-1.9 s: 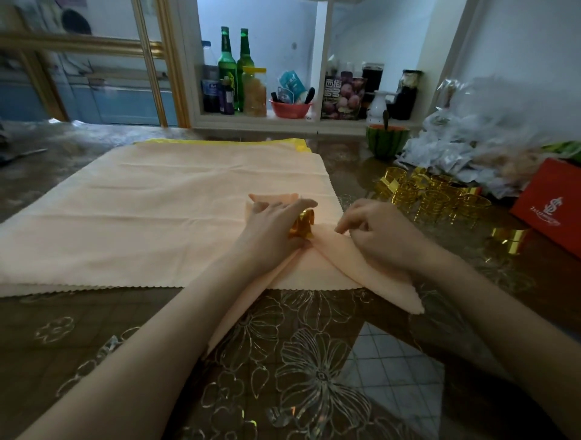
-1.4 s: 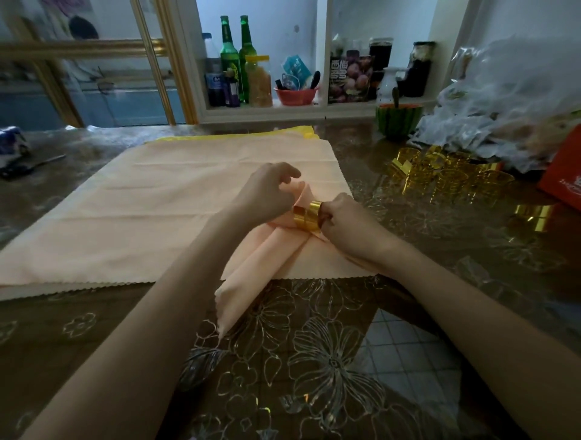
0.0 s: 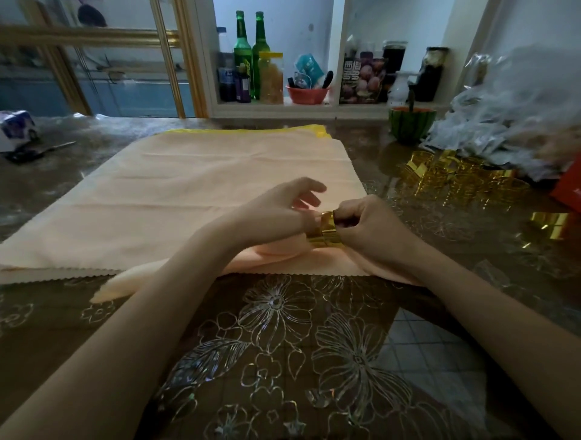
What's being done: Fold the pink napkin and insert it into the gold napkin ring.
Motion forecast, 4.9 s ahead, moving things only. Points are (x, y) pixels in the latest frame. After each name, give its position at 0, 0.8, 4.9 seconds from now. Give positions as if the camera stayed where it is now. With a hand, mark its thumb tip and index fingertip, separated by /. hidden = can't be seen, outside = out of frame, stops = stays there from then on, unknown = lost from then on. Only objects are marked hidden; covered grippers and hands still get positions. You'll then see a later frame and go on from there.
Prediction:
pink cloth napkin: (309, 240) (336, 232) (331, 212)
gold napkin ring: (325, 228) (317, 219) (321, 210)
right hand: (321, 226)/(322, 231) (331, 211)/(326, 203) (324, 199)/(330, 206)

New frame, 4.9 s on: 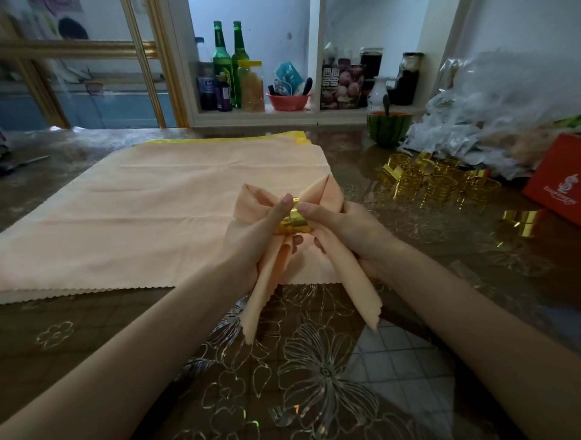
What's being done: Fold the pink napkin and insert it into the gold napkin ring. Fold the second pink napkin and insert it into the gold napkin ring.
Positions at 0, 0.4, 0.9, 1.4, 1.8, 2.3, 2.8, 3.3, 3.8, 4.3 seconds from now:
pink cloth napkin: (304, 218) (371, 193) (432, 202) (423, 205) (444, 204) stops
gold napkin ring: (294, 216) (360, 190) (426, 203) (437, 199) stops
pink cloth napkin: (182, 209) (182, 209) (182, 209) (182, 209) (182, 209) (182, 209) (190, 206) (202, 225) (205, 265) (207, 265)
right hand: (296, 205)/(304, 212) (366, 174)/(381, 192) (432, 184)/(463, 190) (445, 179)/(482, 169) (330, 201)/(318, 187) (295, 268)/(288, 238) (329, 232)/(308, 215) (277, 275)/(272, 276) (219, 254)/(236, 227) (244, 258)/(260, 267)

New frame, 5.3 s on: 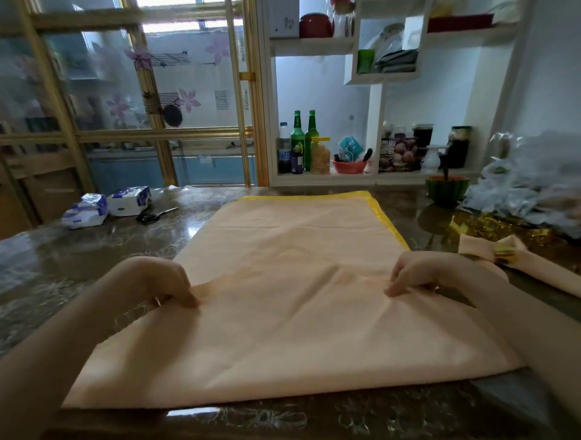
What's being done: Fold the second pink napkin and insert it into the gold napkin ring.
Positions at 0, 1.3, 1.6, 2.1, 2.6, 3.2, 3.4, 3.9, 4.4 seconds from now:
pink cloth napkin: (295, 322) (298, 324) (308, 325) (316, 330) (302, 328) (302, 328) (302, 328) (288, 334) (302, 328)
left hand: (198, 303)/(185, 305) (326, 315)/(317, 288) (337, 333)/(328, 299) (352, 349)/(329, 301) (363, 333)/(360, 289) (120, 367)/(114, 335) (37, 368)/(6, 346) (272, 264)/(263, 251) (269, 250)/(266, 250)
right hand: (383, 291)/(390, 293) (336, 295)/(335, 272) (333, 334)/(325, 299) (436, 350)/(417, 312) (379, 323)/(346, 288) (277, 350)/(273, 314) (276, 352)/(271, 315) (314, 274)/(318, 256) (315, 267)/(331, 267)

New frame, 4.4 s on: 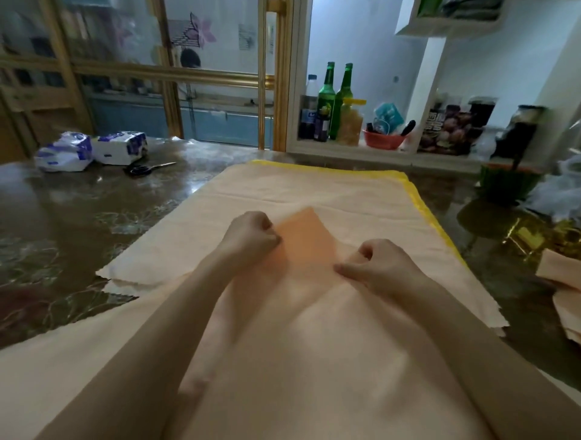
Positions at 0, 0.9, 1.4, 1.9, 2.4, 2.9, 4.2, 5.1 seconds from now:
pink cloth napkin: (304, 345) (311, 359) (304, 373) (302, 371) (301, 372) (305, 372) (301, 373) (306, 380)
left hand: (274, 233)/(270, 231) (272, 231)/(281, 229) (288, 259)/(291, 252) (290, 248)/(294, 250) (302, 264)/(301, 256) (300, 258)/(299, 259) (285, 276)/(289, 267) (301, 297)/(296, 289)
right hand: (332, 265)/(354, 267) (346, 257)/(341, 254) (337, 247)/(322, 248) (323, 252)/(319, 246) (321, 259)/(312, 264) (327, 264)/(320, 257) (334, 275)/(329, 272) (331, 300)/(323, 300)

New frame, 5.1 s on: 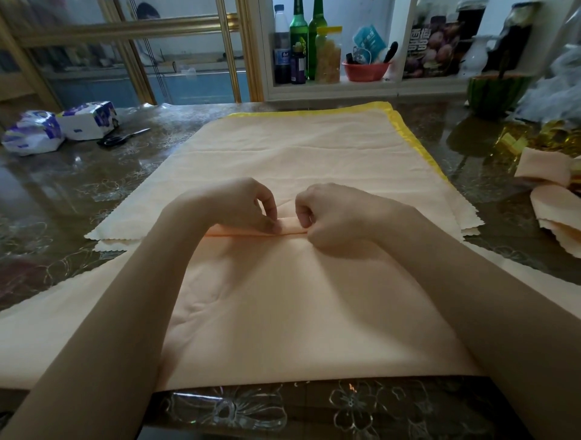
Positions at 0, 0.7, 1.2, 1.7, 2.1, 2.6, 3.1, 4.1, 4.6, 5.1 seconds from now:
pink cloth napkin: (295, 299) (298, 297) (298, 281) (300, 289) (302, 287) (306, 290) (307, 286) (306, 283) (295, 297) (304, 289)
left hand: (284, 230)/(276, 222) (282, 223)/(284, 218) (276, 214)/(288, 210) (278, 230)/(284, 228) (274, 232)/(279, 219) (296, 231)/(286, 232) (275, 232)/(292, 224) (275, 230)/(281, 226) (260, 256)/(267, 248) (276, 239)/(286, 213)
right hand: (312, 227)/(304, 228) (312, 219)/(302, 214) (326, 212)/(314, 211) (323, 226)/(320, 226) (330, 223)/(326, 211) (334, 233)/(326, 225) (332, 229)/(324, 219) (335, 235)/(334, 228) (346, 255)/(328, 254) (312, 231)/(306, 218)

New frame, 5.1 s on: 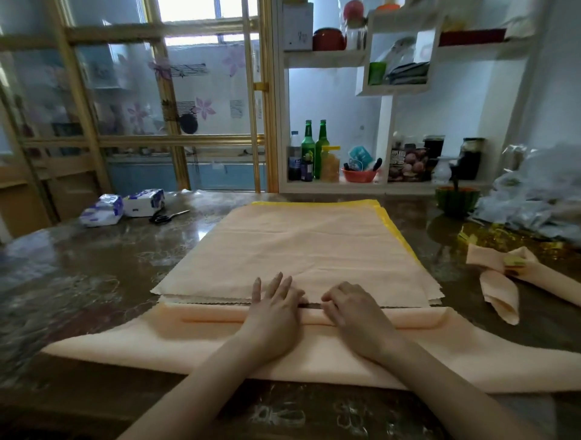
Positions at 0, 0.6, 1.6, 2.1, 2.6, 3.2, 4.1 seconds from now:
pink cloth napkin: (313, 340) (315, 339) (321, 351) (325, 351) (330, 359) (330, 350) (353, 355)
left hand: (293, 300)/(300, 281) (283, 306)/(288, 300) (302, 314)/(305, 295) (285, 326)/(287, 319) (291, 343)/(287, 347) (297, 351)/(298, 342) (354, 328)/(354, 309)
right hand: (320, 294)/(315, 286) (344, 304)/(341, 299) (337, 323)/(335, 294) (367, 330)/(358, 321) (368, 352)/(367, 351) (379, 345)/(365, 335) (353, 320)/(350, 306)

